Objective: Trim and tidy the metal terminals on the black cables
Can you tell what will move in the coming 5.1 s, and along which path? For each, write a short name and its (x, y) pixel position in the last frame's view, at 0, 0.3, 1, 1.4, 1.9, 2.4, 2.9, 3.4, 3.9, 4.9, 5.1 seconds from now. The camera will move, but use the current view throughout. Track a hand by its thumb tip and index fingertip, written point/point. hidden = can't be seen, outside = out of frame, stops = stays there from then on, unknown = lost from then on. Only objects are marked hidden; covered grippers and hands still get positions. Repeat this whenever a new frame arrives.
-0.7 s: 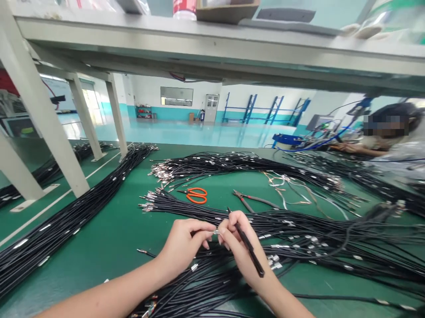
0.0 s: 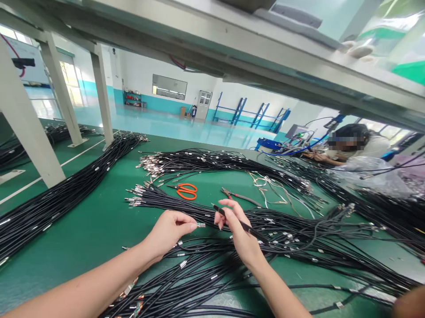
black craft knife: (242, 225) (235, 234) (224, 237) (218, 260) (213, 260) (212, 259) (212, 261) (227, 248) (220, 254) (229, 253) (229, 254)
black cable with metal terminal: (199, 225) (190, 232) (190, 234) (191, 234) (192, 234) (192, 235) (192, 235) (193, 231) (197, 230) stops
left hand: (197, 225)/(200, 229) (187, 226)/(192, 231) (187, 227)/(191, 232) (187, 226)/(190, 232) (186, 226)/(190, 233) (186, 226)/(191, 233) (186, 227)/(191, 235) (188, 224)/(191, 231) (196, 225)/(200, 224) (199, 227)/(204, 228) (201, 227)/(204, 229)
right hand: (226, 208)/(219, 204) (208, 221)/(206, 224) (202, 230)/(200, 232) (198, 239)/(193, 241) (198, 243)/(190, 241) (199, 243)/(190, 242) (199, 245)/(193, 246) (206, 224)/(200, 220) (204, 225)/(201, 228) stops

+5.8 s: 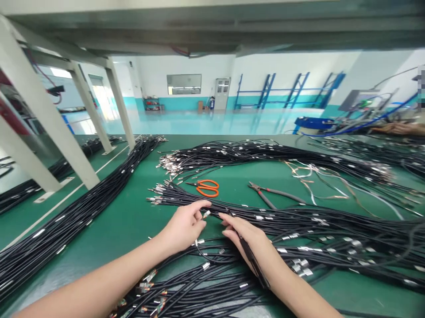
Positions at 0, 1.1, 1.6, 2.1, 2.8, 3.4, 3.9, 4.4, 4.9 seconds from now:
black craft knife: (250, 254) (242, 234) (250, 241) (270, 247) (268, 252) (265, 254) (260, 259) (266, 244) (256, 244)
black cable with metal terminal: (205, 215) (153, 208) stops
black cable with metal terminal: hidden hidden (175, 189) (230, 229) (227, 233) (224, 233) (221, 232) (213, 236) (214, 236)
left hand: (203, 223)/(212, 211) (191, 241)/(190, 256) (175, 192)/(179, 192) (229, 239)/(223, 260) (227, 235)/(228, 234) (223, 238)/(226, 235) (220, 234)/(220, 233) (209, 231)/(215, 240) (207, 228)/(211, 240)
right hand: (225, 229)/(217, 218) (236, 220)/(234, 227) (236, 223)/(238, 227) (238, 220)/(236, 221) (234, 223)/(243, 244) (233, 226)/(239, 247) (228, 227)/(234, 246) (232, 223)/(230, 217) (225, 234)/(221, 237)

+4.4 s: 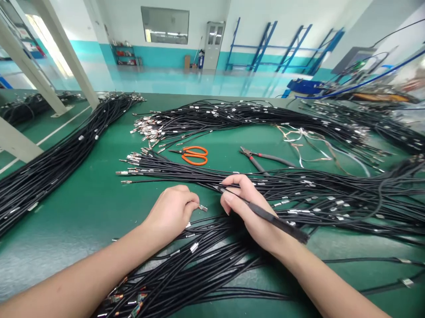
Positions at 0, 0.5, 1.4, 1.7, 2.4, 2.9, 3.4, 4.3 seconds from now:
black craft knife: (266, 215) (251, 215) (250, 220) (251, 224) (250, 235) (254, 220) (262, 229) (280, 223)
black cable with metal terminal: (201, 208) (202, 207) (201, 207) (201, 207) (200, 208) (201, 207) (212, 199) (216, 202)
left hand: (197, 202)/(203, 212) (194, 200)/(199, 211) (194, 201)/(197, 212) (193, 201)/(196, 213) (192, 202)/(194, 215) (193, 200)/(197, 212) (206, 198)/(216, 193) (215, 202)/(218, 207)
right hand: (225, 193)/(222, 186) (215, 205)/(211, 208) (213, 207)/(209, 211) (213, 209)/(207, 214) (212, 214)/(206, 220) (217, 202)/(209, 201) (219, 199)/(217, 209) (223, 200)/(225, 217)

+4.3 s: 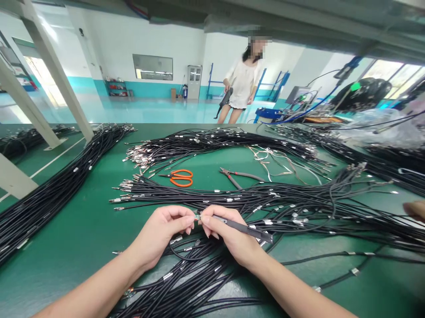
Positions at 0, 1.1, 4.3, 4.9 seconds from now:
black craft knife: (243, 229) (243, 227) (219, 269) (212, 241)
black cable with metal terminal: (197, 217) (200, 220) hidden (175, 290)
right hand: (203, 216)/(205, 229) (204, 215)/(208, 230) (203, 248)/(196, 240) (212, 242)/(204, 219)

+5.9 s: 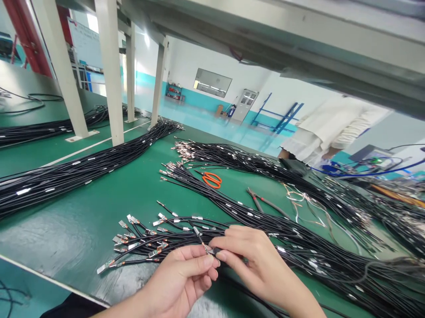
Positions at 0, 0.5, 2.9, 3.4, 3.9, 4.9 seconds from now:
black cable with metal terminal: (202, 241) (202, 242) hidden hidden (240, 209) (234, 208)

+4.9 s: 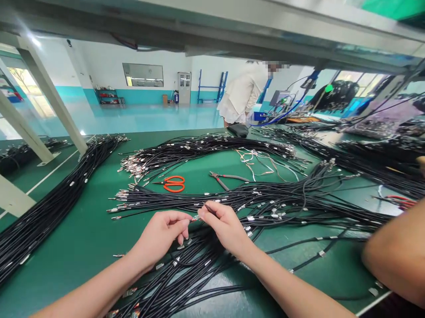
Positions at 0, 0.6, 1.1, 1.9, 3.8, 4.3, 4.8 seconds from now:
black cable with metal terminal: (195, 218) (195, 219) (192, 218) (187, 208) (104, 227) hidden hidden
black cable with metal terminal: hidden hidden hidden hidden hidden (112, 188) (173, 190)
left hand: (193, 221)/(197, 221) (191, 225)/(196, 218) (191, 224)/(194, 222) (184, 215)/(187, 214) (109, 219)/(112, 229) (108, 176)/(116, 185) (171, 184)/(171, 201)
right hand: (200, 209)/(208, 222) (198, 209)/(209, 222) (196, 209)/(207, 221) (200, 202)/(203, 214) unknown

